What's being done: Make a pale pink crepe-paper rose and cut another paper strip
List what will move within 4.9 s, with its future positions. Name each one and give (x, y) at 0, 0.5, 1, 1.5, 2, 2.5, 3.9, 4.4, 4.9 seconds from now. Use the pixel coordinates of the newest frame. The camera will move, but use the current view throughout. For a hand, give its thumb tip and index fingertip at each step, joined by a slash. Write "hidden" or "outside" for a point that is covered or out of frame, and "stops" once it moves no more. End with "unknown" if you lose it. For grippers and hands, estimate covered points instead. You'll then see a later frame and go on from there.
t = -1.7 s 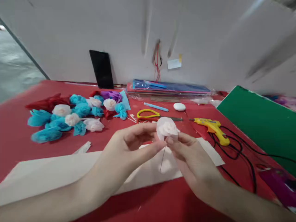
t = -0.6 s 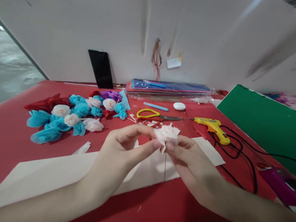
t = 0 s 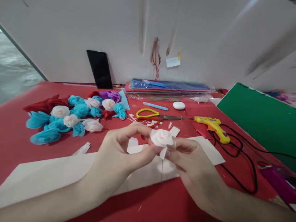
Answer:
pale pink crepe-paper rose on wire stem: (162, 139) (159, 140) (161, 139) (173, 148) (174, 171) (160, 181) (154, 168) (157, 175) (156, 160)
left hand: (158, 144)/(157, 141) (156, 144)/(158, 145) (158, 143)/(158, 141) (164, 150)/(169, 150) unknown
right hand: (157, 153)/(157, 149) (154, 158)/(155, 153) (160, 149)/(156, 138) (162, 157)/(161, 159) (168, 159)/(161, 168) (173, 162)/(175, 186) (175, 161)/(169, 173) (172, 168)/(170, 183) (173, 160)/(170, 170)

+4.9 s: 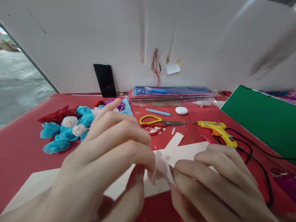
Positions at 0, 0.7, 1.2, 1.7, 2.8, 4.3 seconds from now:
pale pink crepe-paper rose on wire stem: (158, 170) (156, 172) (156, 178) (156, 179) (157, 180) hidden
left hand: (135, 162)/(151, 176) (147, 177)/(166, 168) (148, 183)/(164, 185) (149, 177)/(165, 181) (139, 181)/(166, 183) (146, 179)/(165, 183)
right hand: (175, 169)/(173, 180) (174, 170)/(171, 183) (173, 175)/(174, 193) (168, 179)/(172, 199) (166, 177)/(165, 191) (165, 179)/(177, 195)

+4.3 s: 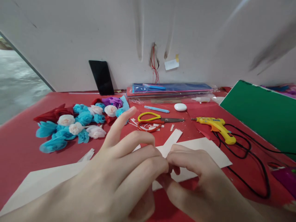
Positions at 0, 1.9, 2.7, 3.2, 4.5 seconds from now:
pale pink crepe-paper rose on wire stem: hidden (154, 170) (150, 205) (149, 204) (145, 212)
right hand: (162, 175)/(174, 191) (167, 173)/(154, 166) (160, 177)/(153, 180) (155, 184)/(145, 188) (151, 191)/(151, 194)

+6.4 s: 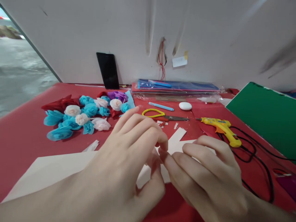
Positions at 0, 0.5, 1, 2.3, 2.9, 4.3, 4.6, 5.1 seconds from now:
pale pink crepe-paper rose on wire stem: (152, 160) (149, 163) hidden (169, 138) (167, 143) (178, 163) (174, 147) (174, 135)
left hand: (151, 157)/(166, 160) (149, 159)/(162, 163) (153, 146)/(161, 148) (160, 131)/(171, 127) (164, 151)/(172, 127) (170, 156)/(177, 149) (176, 156)/(176, 154) (172, 143)/(171, 155)
right hand: (183, 175)/(161, 160) (184, 178)/(160, 162) (173, 169)/(159, 161) (178, 142)/(170, 159) (169, 143)/(170, 168) (170, 153)/(161, 170) (168, 147)/(169, 170) (170, 144)/(169, 160)

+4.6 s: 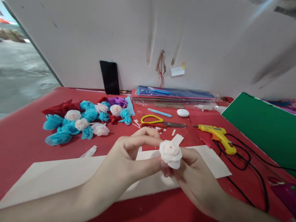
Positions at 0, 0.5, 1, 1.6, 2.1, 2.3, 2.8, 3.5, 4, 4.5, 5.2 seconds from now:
pale pink crepe-paper rose on wire stem: (171, 154) (171, 143) (169, 152) (189, 133) (189, 140) (187, 142) (178, 158) (158, 184) (153, 195) (152, 196) (154, 202)
pale pink crepe-paper petal: hidden hidden hidden hidden hidden hidden (161, 155) (163, 184) (159, 194) (159, 196) (162, 199)
left hand: (172, 162)/(172, 161) (169, 150)/(168, 161) (173, 155)/(161, 172) (175, 173)/(176, 176) (169, 174)/(174, 188) (166, 173)/(174, 187) (151, 150)/(163, 153) (156, 158)/(158, 171) unknown
right hand: (165, 153)/(166, 176) (167, 151)/(166, 166) (167, 155)/(162, 173) (182, 138)/(178, 153) (184, 142)/(174, 162) (181, 145)/(171, 164) (177, 154)/(167, 167) (173, 171)/(162, 177) (165, 182)/(161, 201) (161, 188)/(158, 203) (162, 201)/(159, 217)

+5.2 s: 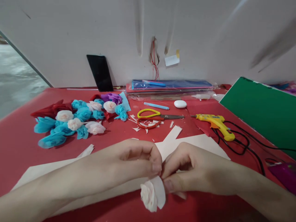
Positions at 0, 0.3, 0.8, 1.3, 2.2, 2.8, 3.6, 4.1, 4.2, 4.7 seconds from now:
pale pink crepe-paper rose on wire stem: (151, 195) (150, 193) (150, 196) (150, 202) (152, 206) (154, 194) (151, 186) (156, 201) (156, 206) (158, 206)
pale pink crepe-paper petal: (159, 191) (159, 190) (158, 193) (157, 195) (162, 200) (163, 187) (160, 184) hidden hidden hidden
left hand: (165, 167)/(160, 177) (160, 168)/(160, 177) (151, 171)/(146, 186) (164, 169)/(155, 182) (167, 180)/(157, 192) (167, 163)/(174, 189) (153, 153)/(159, 175) (157, 167)/(163, 183) (159, 181)/(164, 197) (153, 188)/(160, 203)
right hand: (159, 192)/(157, 208) (158, 194)/(164, 208) (159, 191)/(163, 202) (158, 197)/(158, 211) (165, 199)/(164, 205) (166, 190)/(169, 200) (160, 166)/(158, 184) (178, 183)/(166, 188) (174, 176)/(166, 187) (178, 184)/(162, 185)

